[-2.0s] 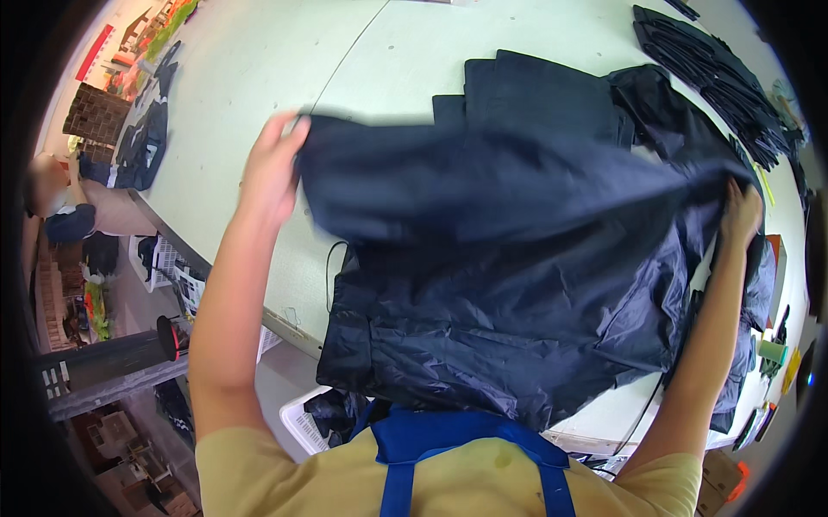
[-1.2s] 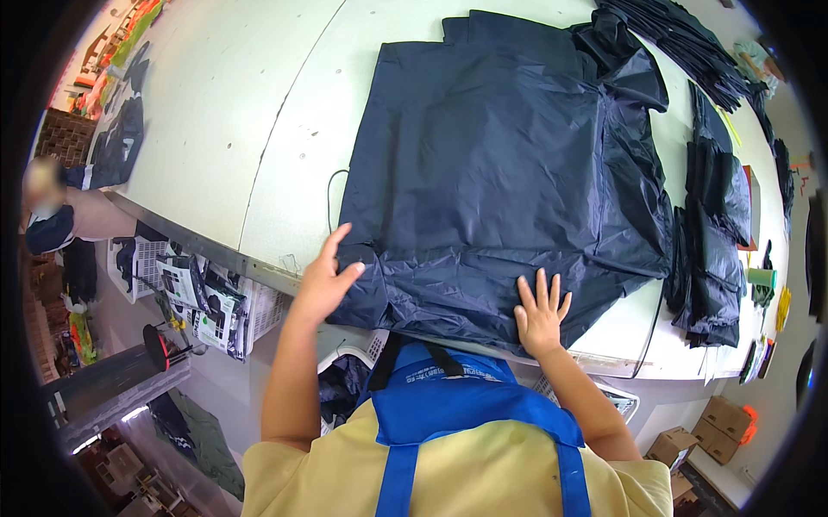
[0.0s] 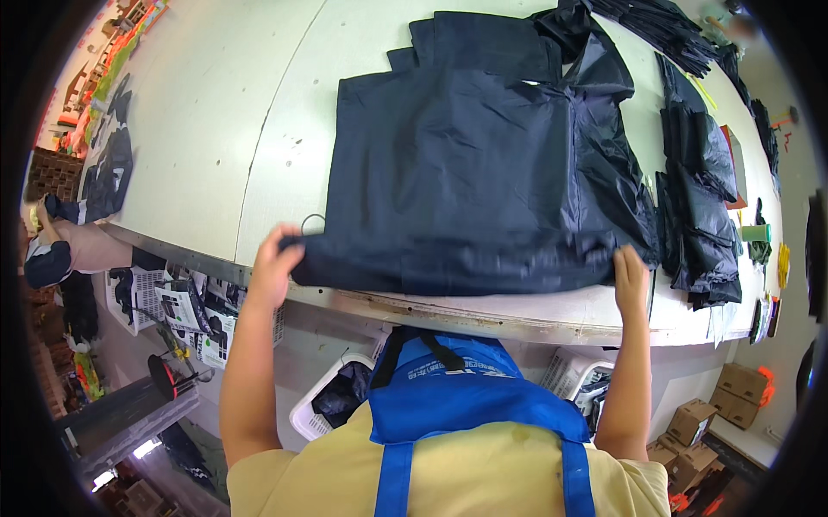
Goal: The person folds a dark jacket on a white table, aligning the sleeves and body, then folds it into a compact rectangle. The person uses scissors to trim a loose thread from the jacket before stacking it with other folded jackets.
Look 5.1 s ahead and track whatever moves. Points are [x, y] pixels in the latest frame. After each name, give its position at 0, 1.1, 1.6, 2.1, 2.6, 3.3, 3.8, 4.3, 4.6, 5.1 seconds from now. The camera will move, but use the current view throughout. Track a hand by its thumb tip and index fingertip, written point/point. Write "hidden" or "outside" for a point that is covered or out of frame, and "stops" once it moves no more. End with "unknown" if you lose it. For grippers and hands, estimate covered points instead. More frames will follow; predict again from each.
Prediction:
dark navy jacket: [479, 187] [477, 218] [477, 229] [475, 236] [472, 251] [463, 238] [451, 242] [443, 239] stops
left hand: [305, 248]/[304, 233] [305, 262]/[301, 262] [303, 267]/[298, 266] [303, 274]/[299, 273] [482, 199]/[491, 176] [529, 192]/[534, 169] [363, 200]/[340, 185] [338, 165]/[338, 164] [316, 162]/[318, 161] [311, 165]/[304, 168]
right hand: [612, 253]/[613, 258] [632, 242]/[637, 234] [631, 230]/[637, 228] [619, 207]/[625, 216] [594, 95]/[604, 101] [507, 188]/[510, 151] [537, 160]/[537, 142] [546, 142]/[549, 144] stops

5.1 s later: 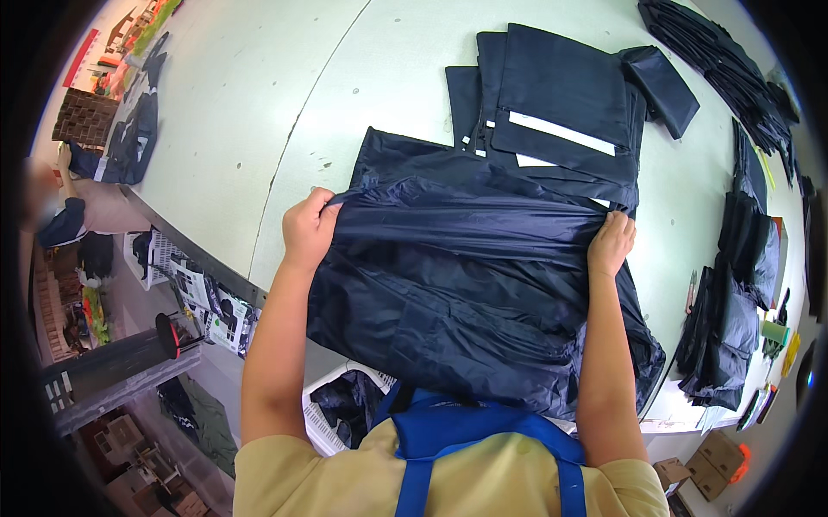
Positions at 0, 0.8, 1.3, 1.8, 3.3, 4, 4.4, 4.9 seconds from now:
dark navy jacket: [472, 278] [481, 274] [484, 299] [534, 299] [515, 289] [480, 281] stops
thread snips with black cord: [690, 290] [690, 290] [690, 290] [690, 290] [568, 315] [677, 325] stops
left hand: [339, 202]/[331, 203] [354, 151]/[381, 144] [456, 237]/[460, 203] [484, 252]/[486, 245] [547, 325]/[554, 295] [349, 148]/[348, 139] [380, 174]/[368, 178] [400, 138]/[405, 126]
right hand: [610, 213]/[612, 215] [615, 212]/[623, 208] [536, 231]/[528, 229] [631, 212]/[636, 195] [584, 332]/[590, 306] [613, 235]/[624, 213] [609, 219]/[615, 230] [612, 224]/[620, 224]

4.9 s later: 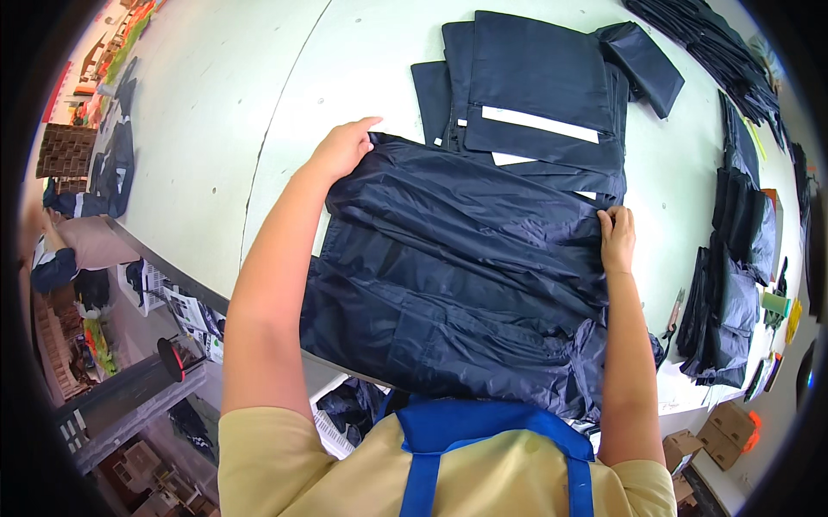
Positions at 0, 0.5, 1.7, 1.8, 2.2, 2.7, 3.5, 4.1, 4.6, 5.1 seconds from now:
dark navy jacket: [466, 278] [445, 343] [499, 330] [499, 330] [490, 330] [545, 324] [530, 349] stops
folded dark garment: [642, 67] [642, 67] [642, 67] [642, 67] [642, 67] [642, 67] [642, 67] [631, 46] [642, 52] [670, 84]
left hand: [371, 144]/[375, 131] [283, 284]/[280, 285] [397, 319]/[396, 286] [382, 310]/[377, 281] [342, 319]/[335, 291] [507, 374]/[508, 356] [463, 357]/[459, 323] [464, 368]/[453, 337] stops
right hand: [601, 213]/[610, 213] [583, 394]/[585, 393] [531, 351]/[551, 314] [495, 356]/[510, 322] [411, 328]/[435, 287] [517, 321]/[523, 294] [655, 125]/[643, 126] [625, 63]/[638, 75] [619, 76]/[627, 62] [683, 80]/[682, 83]

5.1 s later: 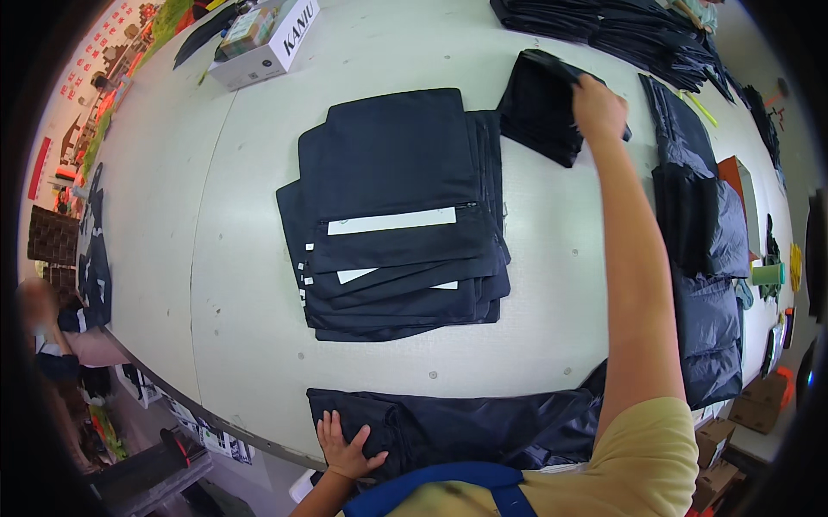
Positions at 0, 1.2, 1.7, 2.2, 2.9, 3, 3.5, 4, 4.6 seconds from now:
dark navy jacket: [459, 430] [459, 430] [459, 430] [459, 430] [459, 430] [459, 430] [552, 394] [574, 396] [502, 415]
folded dark garment: [554, 103] [395, 430] [391, 455] [404, 454] [400, 451] [400, 451] [400, 451] [400, 451] hidden
left hand: [387, 452]/[365, 426] [346, 421]/[355, 398] [349, 421]/[307, 382] [375, 441]/[329, 405] [401, 464]/[393, 429] [402, 465]/[394, 430] [404, 467]/[408, 435] [488, 453]/[501, 422] [406, 441]/[417, 420]
right hand: [575, 89]/[577, 92] [518, 449]/[521, 405] [490, 424]/[480, 405] [476, 440]/[483, 425] [458, 441]/[480, 417] [436, 441]/[449, 417] [602, 395]/[628, 385] [649, 403]/[661, 384] [467, 497]/[471, 475]

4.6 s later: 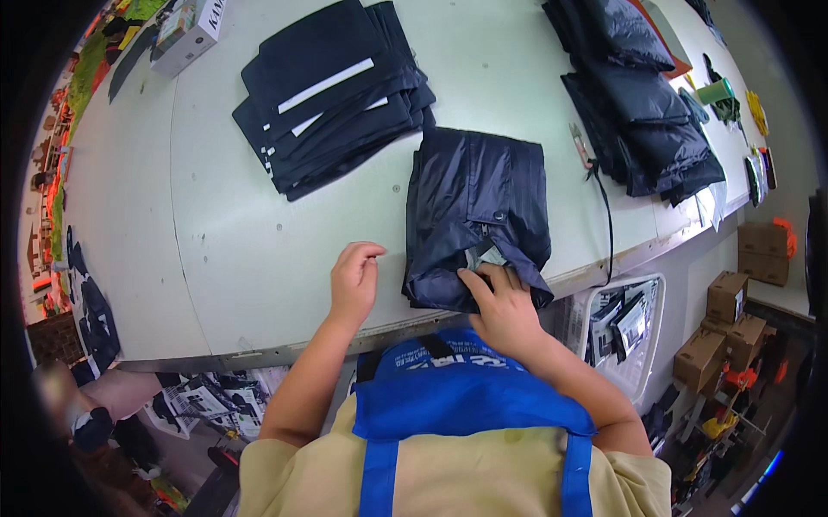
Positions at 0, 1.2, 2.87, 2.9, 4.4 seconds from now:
dark navy jacket: [479, 216] [463, 236] [464, 216] stops
thread snips with black cord: [580, 145] [580, 145] [565, 151] [552, 159] [478, 241]
left hand: [395, 269]/[396, 238] [421, 285]/[411, 282] [431, 236]/[425, 235] stops
right hand: [479, 310]/[467, 271] [485, 326]/[484, 299] [556, 184]/[551, 163] [535, 201]/[531, 178] [487, 253]/[491, 236]

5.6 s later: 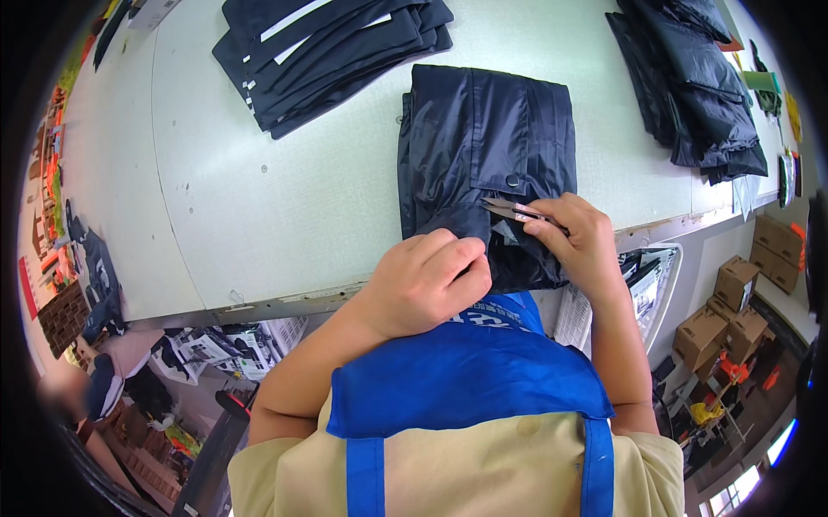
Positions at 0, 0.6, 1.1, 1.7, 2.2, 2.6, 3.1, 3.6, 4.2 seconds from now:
dark navy jacket: [488, 171] [490, 170] [490, 171] [491, 177] [493, 188] [487, 195] [488, 183] [466, 186] [458, 151]
thread snips with black cord: [514, 211] [528, 213] [520, 212] [594, 156] [602, 160] stops
left hand: [472, 269]/[479, 263] [470, 277]/[485, 262] [473, 275]/[486, 262] [418, 270]/[409, 257] [394, 273]/[407, 268] [422, 290]/[448, 256] [445, 292]/[449, 255] [416, 206]/[399, 199] [461, 229]/[447, 203]
right hand: [528, 225]/[533, 208] [545, 225]/[551, 207] [532, 224]/[537, 210] [587, 185]/[600, 162] [562, 262]/[568, 250] [540, 263]/[545, 249] [580, 147]/[590, 128] [508, 188]/[536, 163] [517, 189]/[525, 120]

